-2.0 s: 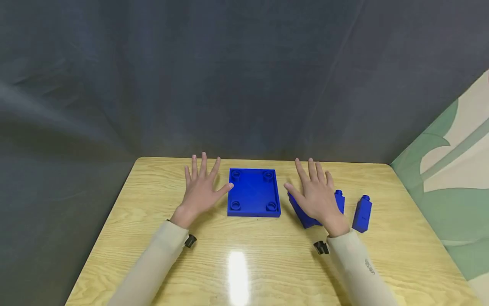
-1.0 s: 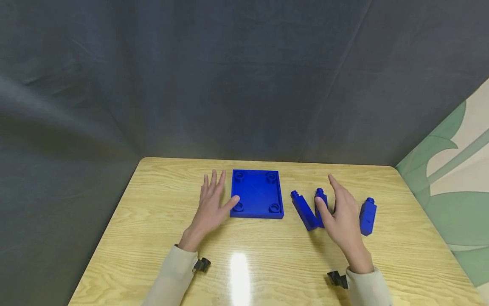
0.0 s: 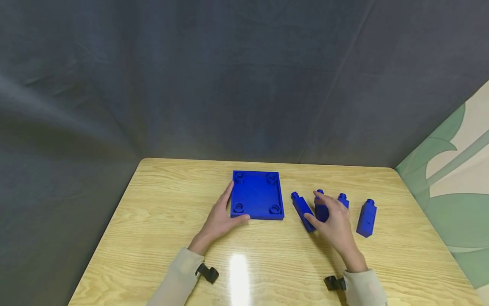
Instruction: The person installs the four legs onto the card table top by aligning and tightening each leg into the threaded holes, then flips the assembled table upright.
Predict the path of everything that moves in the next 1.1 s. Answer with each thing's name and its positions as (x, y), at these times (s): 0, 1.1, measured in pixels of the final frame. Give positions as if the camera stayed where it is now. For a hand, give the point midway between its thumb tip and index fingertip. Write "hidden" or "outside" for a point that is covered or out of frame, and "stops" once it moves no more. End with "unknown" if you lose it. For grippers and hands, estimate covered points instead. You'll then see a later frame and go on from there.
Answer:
right hand: (315, 204) (313, 221)

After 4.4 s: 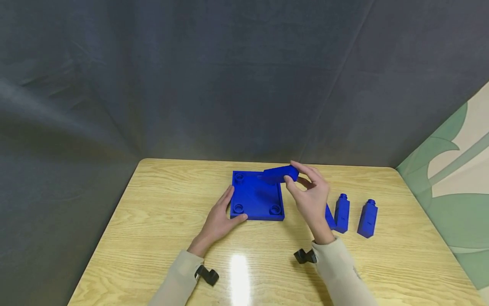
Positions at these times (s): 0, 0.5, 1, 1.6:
blue plastic table leg: (280, 174) (266, 169) (252, 165) (244, 166)
right hand: (294, 170) (275, 160) (259, 153) (248, 153)

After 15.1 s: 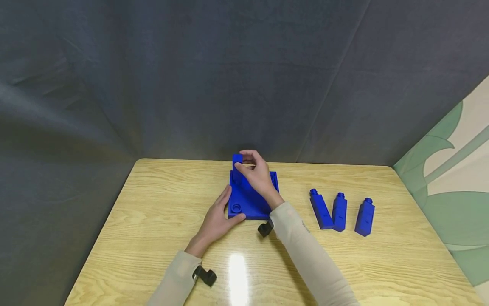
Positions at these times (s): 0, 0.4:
right hand: (244, 158) (258, 157)

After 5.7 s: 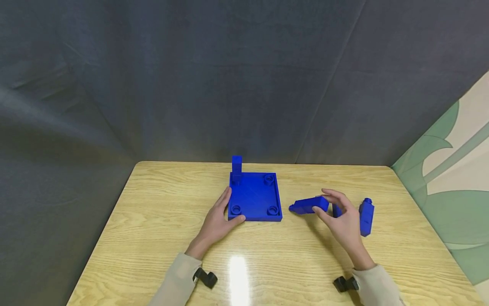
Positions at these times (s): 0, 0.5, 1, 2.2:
blue plastic table leg: (309, 206) (299, 190) (287, 173) (273, 166)
right hand: (324, 200) (309, 182) (293, 164) (280, 155)

